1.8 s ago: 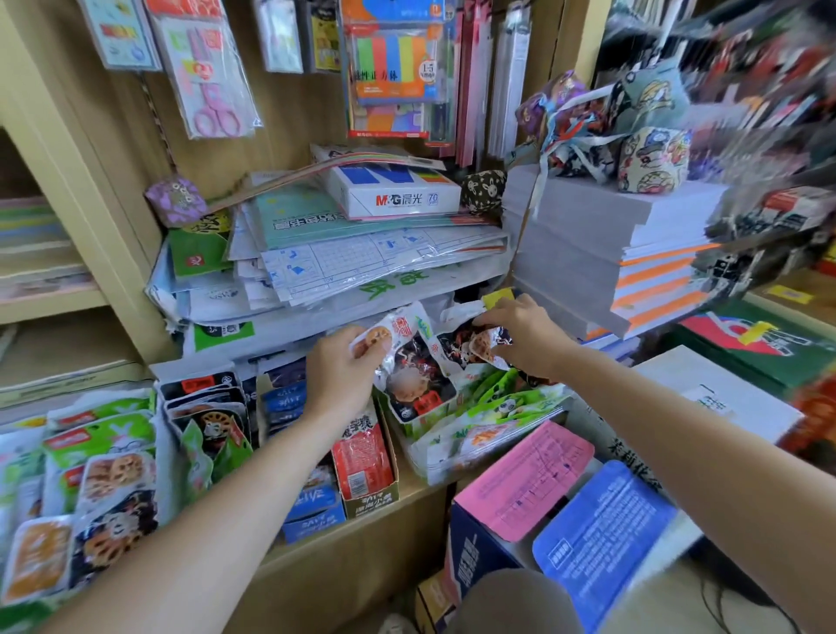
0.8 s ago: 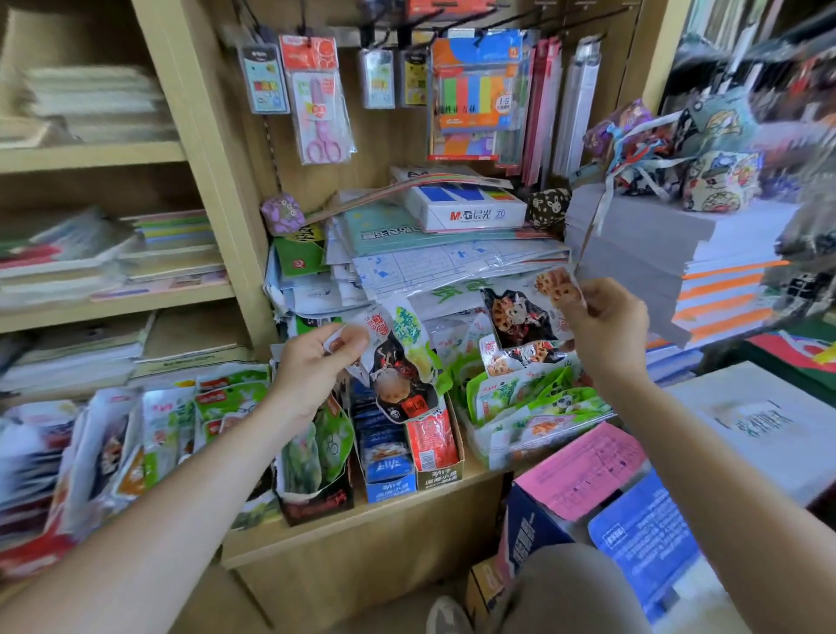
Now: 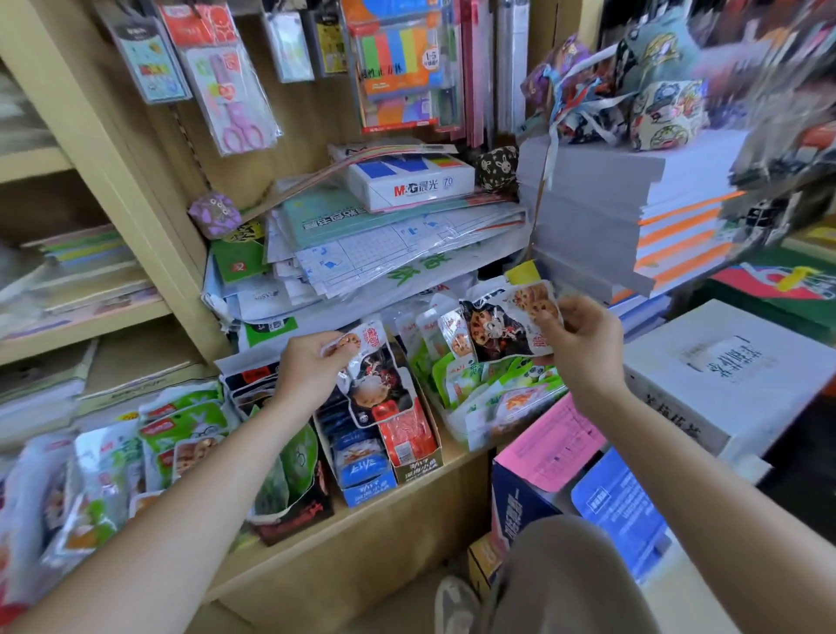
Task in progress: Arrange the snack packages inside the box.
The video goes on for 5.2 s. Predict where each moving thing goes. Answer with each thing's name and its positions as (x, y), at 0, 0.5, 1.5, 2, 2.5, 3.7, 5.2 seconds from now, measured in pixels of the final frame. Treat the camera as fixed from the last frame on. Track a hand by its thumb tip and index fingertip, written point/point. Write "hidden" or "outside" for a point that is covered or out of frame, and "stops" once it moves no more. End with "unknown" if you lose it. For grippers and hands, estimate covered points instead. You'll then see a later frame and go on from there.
black and white lotus root snack packet: (370, 376) (165, 377) (171, 464) (185, 456) (201, 448) (264, 455) (236, 485)
black and white lotus root snack packet: (511, 323) (372, 370) (286, 432) (244, 463) (244, 463) hidden hidden
green rabbit seaweed snack packet: (272, 484) (272, 484) (272, 484) (262, 463) (303, 359) (314, 362) outside
green rabbit seaweed snack packet: (300, 460) (300, 460) (300, 460) (289, 447) (364, 346) (384, 349) (181, 439)
left hand: (355, 341)/(358, 341) (100, 380)/(101, 377) (112, 490)/(110, 485) (132, 481)/(128, 474) (161, 471)/(149, 462) (247, 418)/(230, 391) outside
right hand: (540, 306)/(541, 311) (402, 361)/(409, 352) (303, 431)/(322, 400) (286, 483)/(301, 478) (347, 372)/(355, 386) (366, 376)/(369, 377) (198, 428)/(206, 435)

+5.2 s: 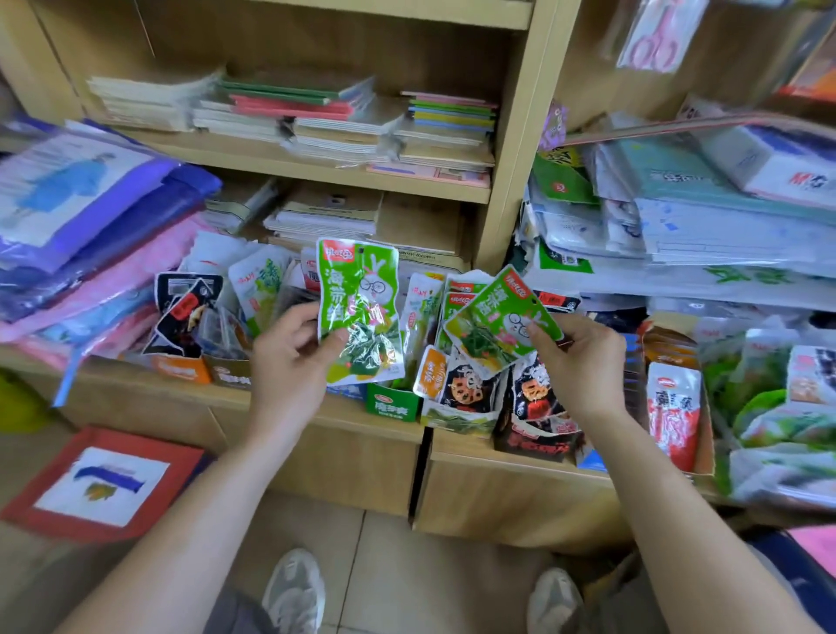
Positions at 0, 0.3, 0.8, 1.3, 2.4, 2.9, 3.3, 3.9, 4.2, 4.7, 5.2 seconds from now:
green rabbit seaweed snack packet: (359, 310) (380, 311) (506, 309) (599, 282) (461, 356) (479, 351) stops
green rabbit seaweed snack packet: (503, 322) (506, 308) (495, 362) (574, 300) (470, 354) hidden hidden hidden hidden hidden hidden
black and white lotus root snack packet: (470, 383) (470, 383) (470, 383) (480, 366) (375, 313) (434, 338) (560, 339) (543, 370) (550, 361) stops
small orange and silver snack packet: (432, 374) (432, 374) hidden hidden (337, 357) (385, 376) (465, 370) (462, 377) (462, 416) (514, 427) (780, 421)
left hand: (344, 334)/(338, 312) (365, 335)/(359, 310) (470, 339)/(475, 308) (479, 376)/(454, 329) (356, 316)/(348, 304) (410, 341)/(403, 330) (452, 365)/(444, 348) (441, 369)/(436, 363) (455, 390)/(450, 371) (495, 405)/(491, 395) (650, 412)/(655, 392)
right hand: (531, 322)/(529, 331) (535, 315)/(544, 337) (521, 328)/(522, 325) (619, 295)/(622, 301) (482, 355)/(497, 314) (464, 357)/(478, 324) (588, 329)/(597, 331) (550, 379)/(561, 347) (491, 409)/(489, 385) (528, 443)/(538, 433) (785, 426)/(787, 428)

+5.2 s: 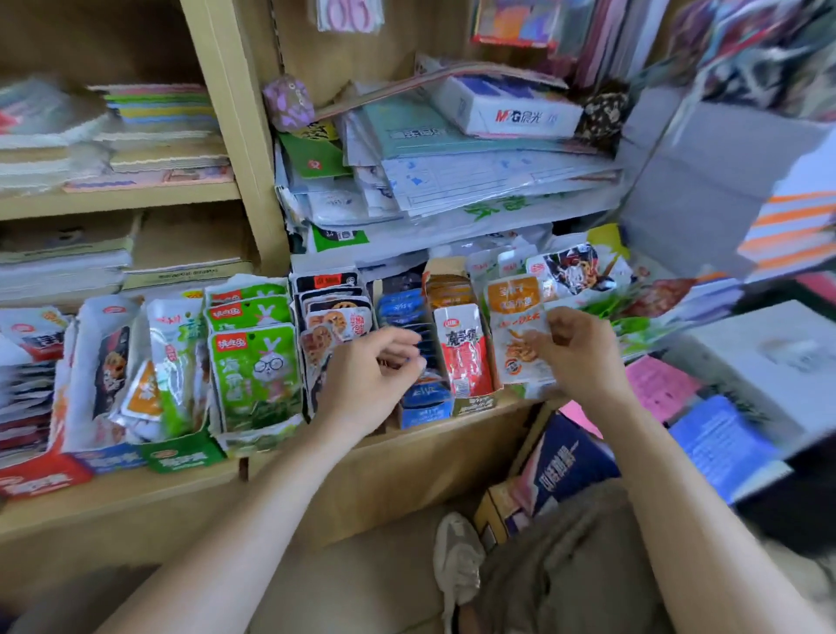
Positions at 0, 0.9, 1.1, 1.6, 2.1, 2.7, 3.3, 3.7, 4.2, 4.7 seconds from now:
small orange and silver snack packet: (520, 328) (548, 334) (545, 334) (498, 329) (468, 358) stops
red and white konjac snack packet: (464, 350) (458, 329) (434, 317) (375, 313) (406, 336) (365, 336) (267, 369) (177, 396) (144, 378) (139, 370)
red and white konjac snack packet: hidden hidden hidden hidden hidden (328, 363) (184, 426) outside outside outside
left hand: (420, 361)/(421, 341) (439, 305)/(442, 299) (402, 296)/(404, 288) (336, 307)/(326, 305) (352, 328)/(348, 316) (352, 361)/(357, 353) (175, 412)/(183, 420) outside outside outside
right hand: (525, 331)/(527, 332) (561, 335)/(562, 331) (559, 337)/(560, 330) (512, 335)/(510, 324) (447, 356)/(460, 310) (390, 367)/(383, 367) (276, 378)/(279, 363) (188, 403)/(186, 394) (150, 382)/(154, 374) (155, 367)/(158, 367)

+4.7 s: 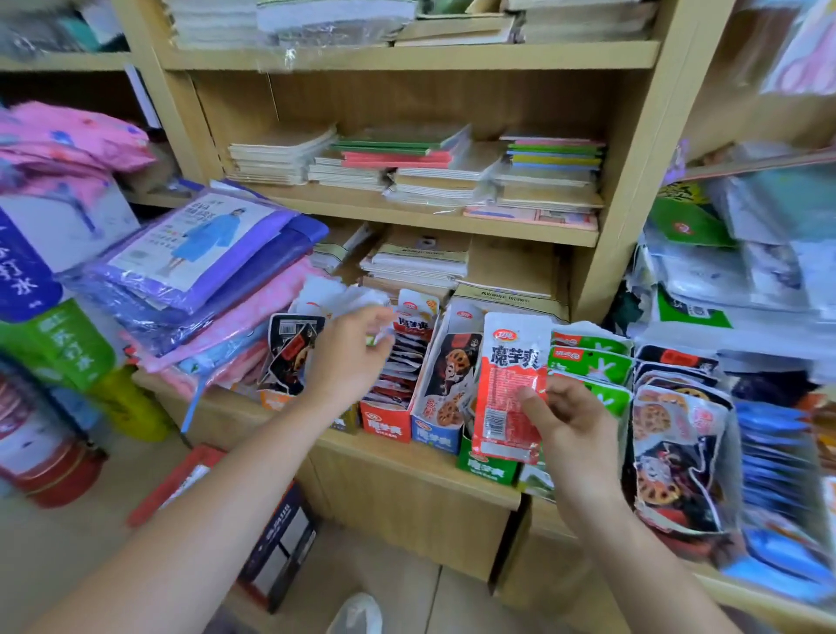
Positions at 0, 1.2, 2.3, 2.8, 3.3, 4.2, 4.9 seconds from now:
red and white konjac snack packet: (511, 386) (393, 305) (412, 321) (412, 321) (412, 321) hidden hidden
black and white lotus root snack packet: (451, 376) (451, 376) (452, 370) (546, 337) (591, 393) (582, 422) (638, 441)
small orange and silver snack packet: hidden hidden hidden (441, 385) (455, 368) (468, 343) (467, 314)
small blue and silver snack packet: hidden hidden hidden hidden hidden (453, 381) (470, 360)
left hand: (387, 340)/(397, 319) (381, 425)/(388, 391) (389, 417)/(394, 380) (418, 416)/(417, 398) (494, 405)/(474, 394) (421, 336)/(425, 334) (424, 330)/(428, 332)
right hand: (526, 389)/(527, 390) (409, 298)/(392, 274) (452, 342)/(461, 314) (578, 318)/(595, 295) (614, 372)/(623, 350) (604, 395)/(608, 378) (669, 415)/(669, 394)

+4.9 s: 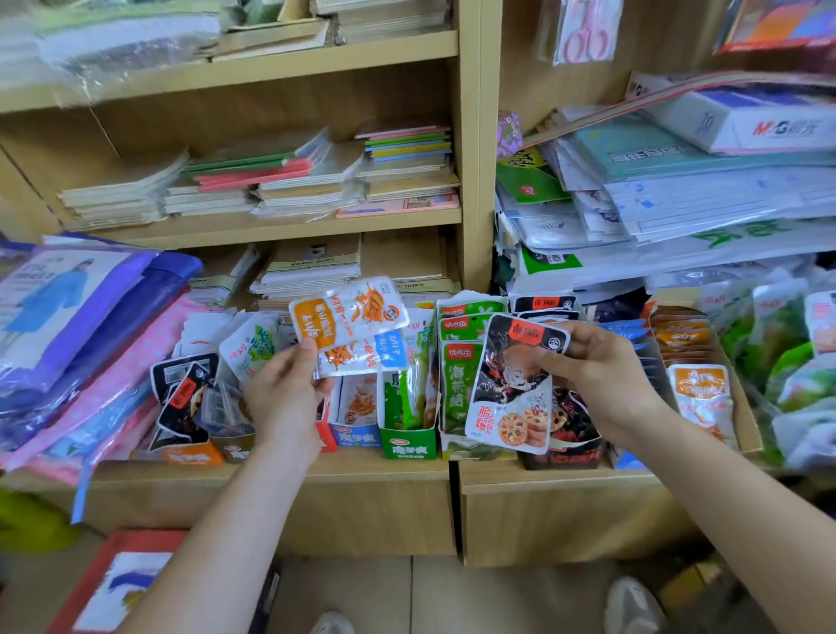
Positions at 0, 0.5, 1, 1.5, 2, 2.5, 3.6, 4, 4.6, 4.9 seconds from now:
black and white lotus root snack packet: (517, 383) (594, 343) (587, 379) (576, 405) (576, 405) (576, 405) (606, 390) (585, 387) (557, 383) (557, 383)
small orange and silver snack packet: (347, 312) (453, 318) (472, 308) (504, 316) (713, 308) (712, 394) (704, 403) stops
small blue and silver snack packet: (362, 354) (443, 363) (467, 350) (500, 363) (592, 354) (640, 345) (729, 341) (640, 399) (646, 402) hidden
left hand: (309, 338)/(314, 339) (407, 321)/(415, 323) (431, 319)/(435, 322) (447, 328)/(455, 326) (553, 338)/(541, 341) (606, 332)/(597, 334) (608, 372)/(601, 337) (580, 369)/(555, 336) (549, 385)/(559, 348) (421, 362)/(421, 327)
right hand: (536, 353)/(534, 335) (624, 327)/(636, 325) (601, 367)/(625, 373) (591, 360)/(603, 318) (739, 315)/(747, 309) (723, 412)/(726, 380) (758, 338)/(759, 328) (647, 392)/(633, 380) (613, 414)/(603, 382) (525, 422)/(515, 381)

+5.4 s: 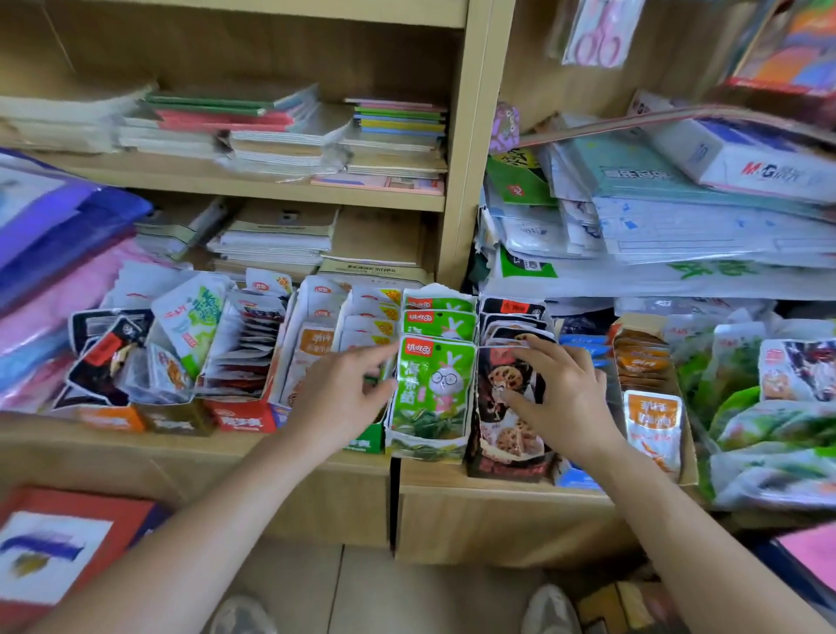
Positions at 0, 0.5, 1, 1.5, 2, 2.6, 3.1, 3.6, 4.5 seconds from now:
green and white bamboo shoot packet: (368, 348) (362, 350) (336, 320) (466, 293) (477, 309) (502, 316) (790, 378) outside outside
small orange and silver snack packet: hidden hidden hidden hidden (360, 389) (377, 330) (579, 387) (666, 428) (667, 441)
left hand: (395, 378)/(400, 333) (350, 381)/(347, 356) (318, 332)/(319, 315) (361, 337)/(361, 325) (375, 392)/(364, 405) (352, 342)/(352, 342) (527, 367)/(546, 358) (641, 395)/(662, 395) (655, 461)/(669, 429)
right hand: (502, 392)/(512, 348) (420, 399)/(415, 347) (389, 357)/(403, 308) (473, 321)/(485, 310) (485, 333)/(493, 322) (509, 337)/(519, 326) (784, 406)/(812, 404) outside outside

